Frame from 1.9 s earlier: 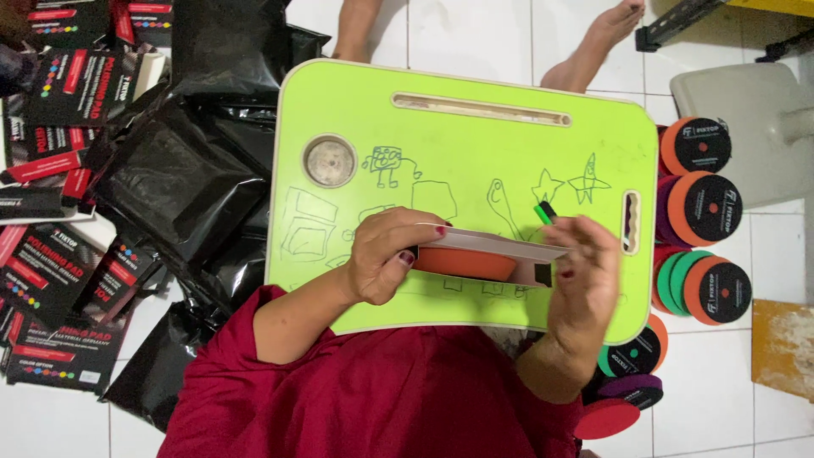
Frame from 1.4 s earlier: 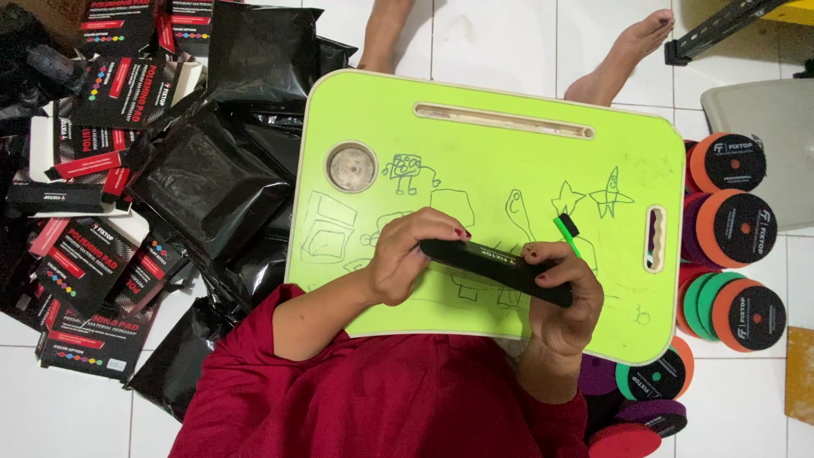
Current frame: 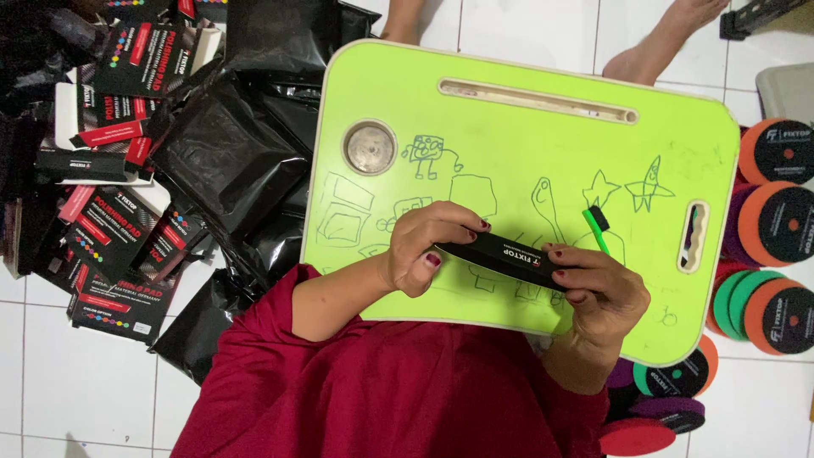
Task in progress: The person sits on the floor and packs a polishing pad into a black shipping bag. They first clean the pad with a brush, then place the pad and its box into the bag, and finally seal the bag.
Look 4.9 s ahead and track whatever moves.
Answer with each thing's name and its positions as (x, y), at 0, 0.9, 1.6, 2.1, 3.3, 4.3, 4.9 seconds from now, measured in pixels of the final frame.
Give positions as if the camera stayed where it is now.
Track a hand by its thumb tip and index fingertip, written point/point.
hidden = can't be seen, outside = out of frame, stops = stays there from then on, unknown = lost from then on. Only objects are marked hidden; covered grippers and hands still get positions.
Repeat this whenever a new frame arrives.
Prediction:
black FIXTOP polishing pad box: (509, 261) (508, 260) (518, 271) (518, 263) (478, 331) (512, 278) (499, 265)
left hand: (435, 254)/(474, 240) (454, 262)/(474, 243) (476, 250)/(460, 233) (490, 248)/(477, 196) (507, 295)/(535, 264) (491, 221)/(517, 177) (467, 197)/(481, 180)
right hand: (573, 299)/(559, 282) (544, 300)/(556, 283) (592, 264)/(588, 258) (606, 269)/(596, 260) (536, 303)/(535, 288) (520, 315)/(565, 243) (580, 250)/(587, 224)

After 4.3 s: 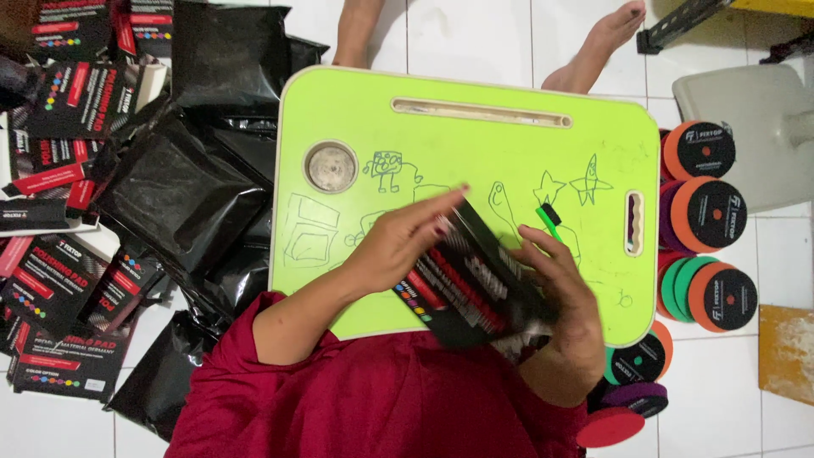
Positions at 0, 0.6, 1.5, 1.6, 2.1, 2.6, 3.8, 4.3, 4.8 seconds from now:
black FIXTOP polishing pad box: (471, 280) (461, 272) (468, 216) (467, 221) (475, 215) (467, 180) (454, 235) (401, 212) (475, 250)
left hand: (446, 229)/(464, 186) (424, 210)/(435, 193) (404, 181)/(407, 179) (410, 185)/(414, 186) (423, 200)/(405, 171) (425, 237)/(412, 150) (437, 193)/(431, 171) (408, 184)/(407, 166) (543, 366)/(559, 345)
right hand: (483, 315)/(514, 242) (533, 250)/(536, 226) (491, 307)/(545, 230) (475, 292)/(537, 241) (526, 294)/(572, 224) (457, 263)/(457, 257) (520, 235)/(541, 197) (508, 232)/(520, 195) (568, 342)/(598, 321)

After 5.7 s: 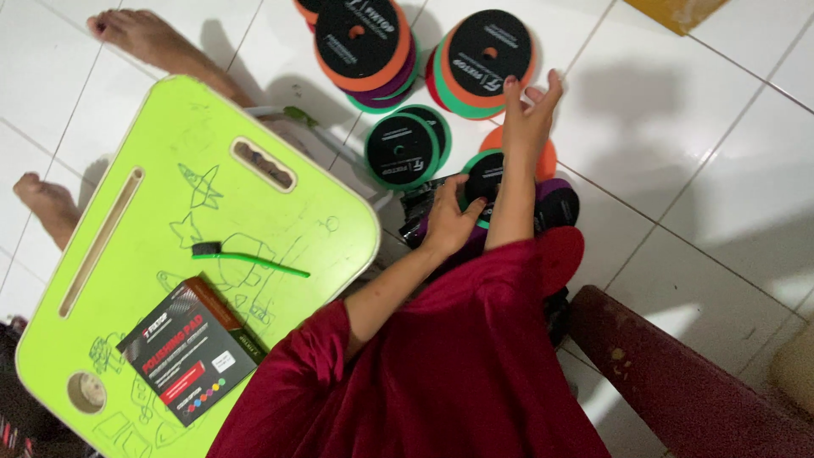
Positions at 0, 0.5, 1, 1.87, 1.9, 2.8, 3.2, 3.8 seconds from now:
black FIXTOP polishing pad box: (188, 350) (188, 350) (188, 350) (188, 350) (188, 350) (232, 349) (224, 349) (205, 343)
orange polishing pad with black backing: (490, 57) (484, 176) (350, 323) (441, 163) stops
left hand: (482, 196)/(466, 173) (477, 259)/(433, 201) (290, 370)/(286, 335) (213, 392)/(115, 374) (212, 392)/(115, 373) (191, 401)/(170, 389) (180, 394)/(153, 382) (169, 368)/(132, 360)
right hand: (510, 80)/(555, 71) (504, 190)/(516, 145) (312, 273)/(303, 248) (259, 263)/(268, 219) (246, 278)/(257, 232) (246, 359)/(248, 299) (234, 359)/(235, 306) (236, 340)/(222, 299)

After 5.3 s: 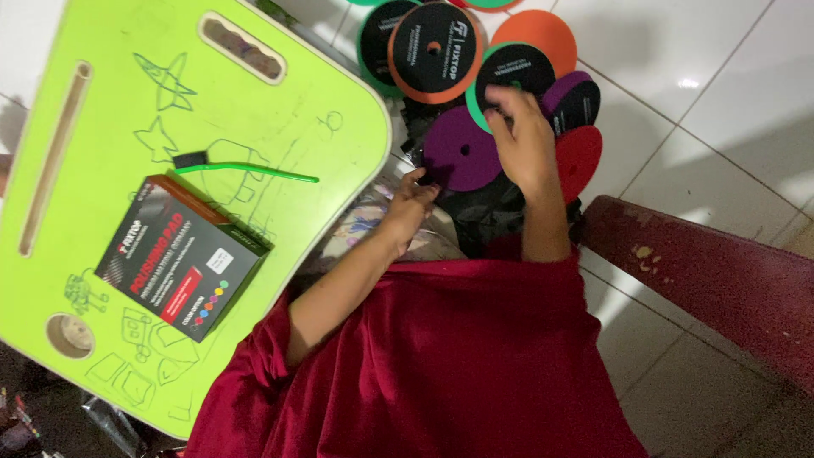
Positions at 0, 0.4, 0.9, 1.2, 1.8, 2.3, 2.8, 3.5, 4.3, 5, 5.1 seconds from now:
black plastic bag with handle cutout: (483, 214) (504, 205) (500, 215) (479, 217) (312, 260) (145, 340) outside (204, 339) (165, 268) (144, 281) (162, 284)
left hand: (434, 192)/(427, 170) (455, 184)/(438, 182) (468, 192)/(463, 212) (464, 215)/(461, 207) (256, 264)/(261, 257) (97, 358)/(101, 351) outside (101, 394)/(101, 400) (145, 370)/(124, 341) (135, 406)/(108, 369) (139, 406)/(111, 370)
right hand: (492, 113)/(488, 92) (465, 227)/(464, 200) (474, 207)/(480, 197) (485, 200)/(486, 192) (375, 195)/(361, 111) (263, 302)/(255, 244) outside (329, 175)/(331, 170) (296, 171)/(288, 150) (313, 154)/(299, 131) (322, 146)/(310, 120)

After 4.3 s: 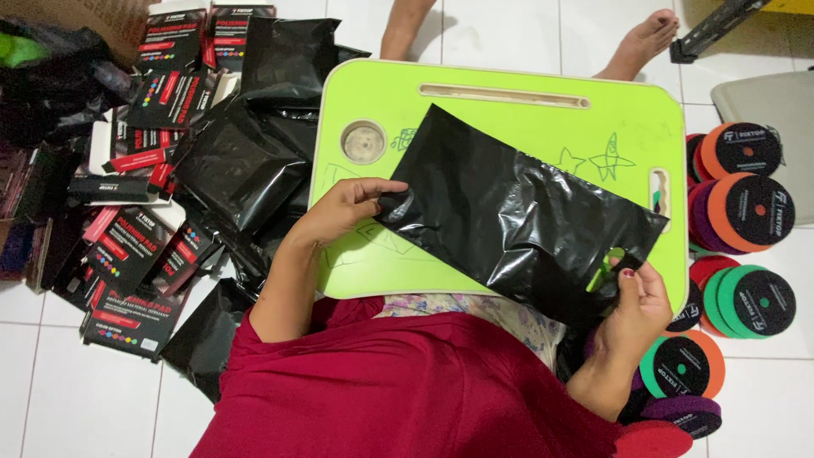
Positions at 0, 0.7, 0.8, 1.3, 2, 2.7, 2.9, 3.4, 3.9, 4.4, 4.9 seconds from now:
black FIXTOP polishing pad box: (490, 203) (490, 203) (490, 203) (490, 203) (490, 203) (504, 217) (506, 217) (510, 218) (509, 226) (513, 239) (506, 280)
black plastic bag with handle cutout: (521, 214) (513, 206) (508, 215) (468, 208) (410, 205) (392, 190) (396, 189) (404, 191) (402, 193) (408, 189) (419, 184)
left hand: (375, 212)/(399, 189) (372, 228)/(399, 196) (371, 231)/(399, 198) (418, 229)/(427, 208) (463, 256)/(454, 256) (418, 212)/(410, 220) (429, 216)/(420, 224) (440, 223)/(434, 233) (438, 225)/(432, 234) (451, 233)/(446, 240) (459, 251)/(456, 263)
right hand: (624, 269)/(633, 257) (636, 274)/(647, 258) (640, 276)/(654, 261) (547, 258)/(571, 243) (499, 254)/(508, 242) (523, 243)/(522, 162) (520, 243)/(517, 166) (525, 222)/(524, 159) (522, 228)/(522, 167) (524, 237)/(536, 182) (519, 267)/(537, 229)

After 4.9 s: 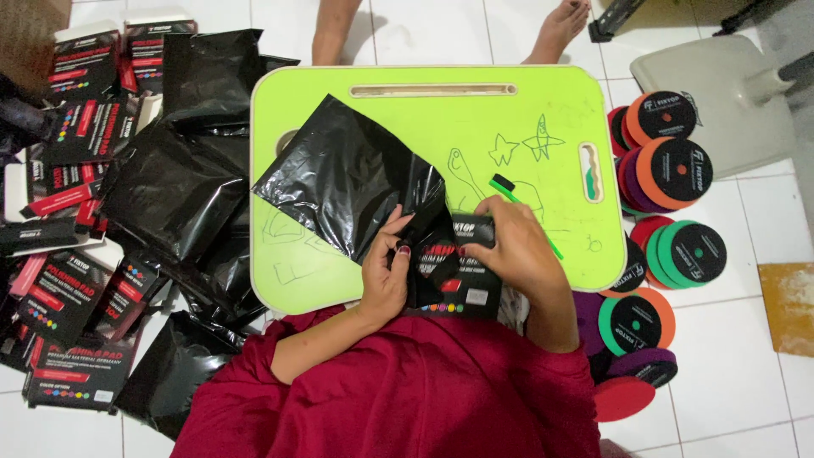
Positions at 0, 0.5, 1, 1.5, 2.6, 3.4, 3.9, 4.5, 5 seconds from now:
black FIXTOP polishing pad box: (458, 267) (474, 299) (554, 251) (534, 269) (538, 272) (535, 276) (534, 278) (531, 276) (517, 278)
black plastic bag with handle cutout: (354, 184) (335, 164) (354, 193) (358, 199) (367, 204) (364, 202) (365, 199) stops
left hand: (403, 245)/(402, 258) (354, 217)/(349, 224) (439, 232)/(438, 233) (441, 239)/(441, 243) (453, 247)/(453, 248) (459, 254)/(460, 252) (456, 251)/(458, 253) (453, 248)/(455, 248) (468, 250)/(449, 230)
right hand: (465, 252)/(477, 213) (502, 292)/(507, 267) (555, 296)/(643, 261) (530, 310)/(602, 282) (542, 315)/(590, 282) (554, 316)/(594, 280) (550, 323)/(597, 285) (550, 317)/(594, 283) (534, 325)/(583, 284)

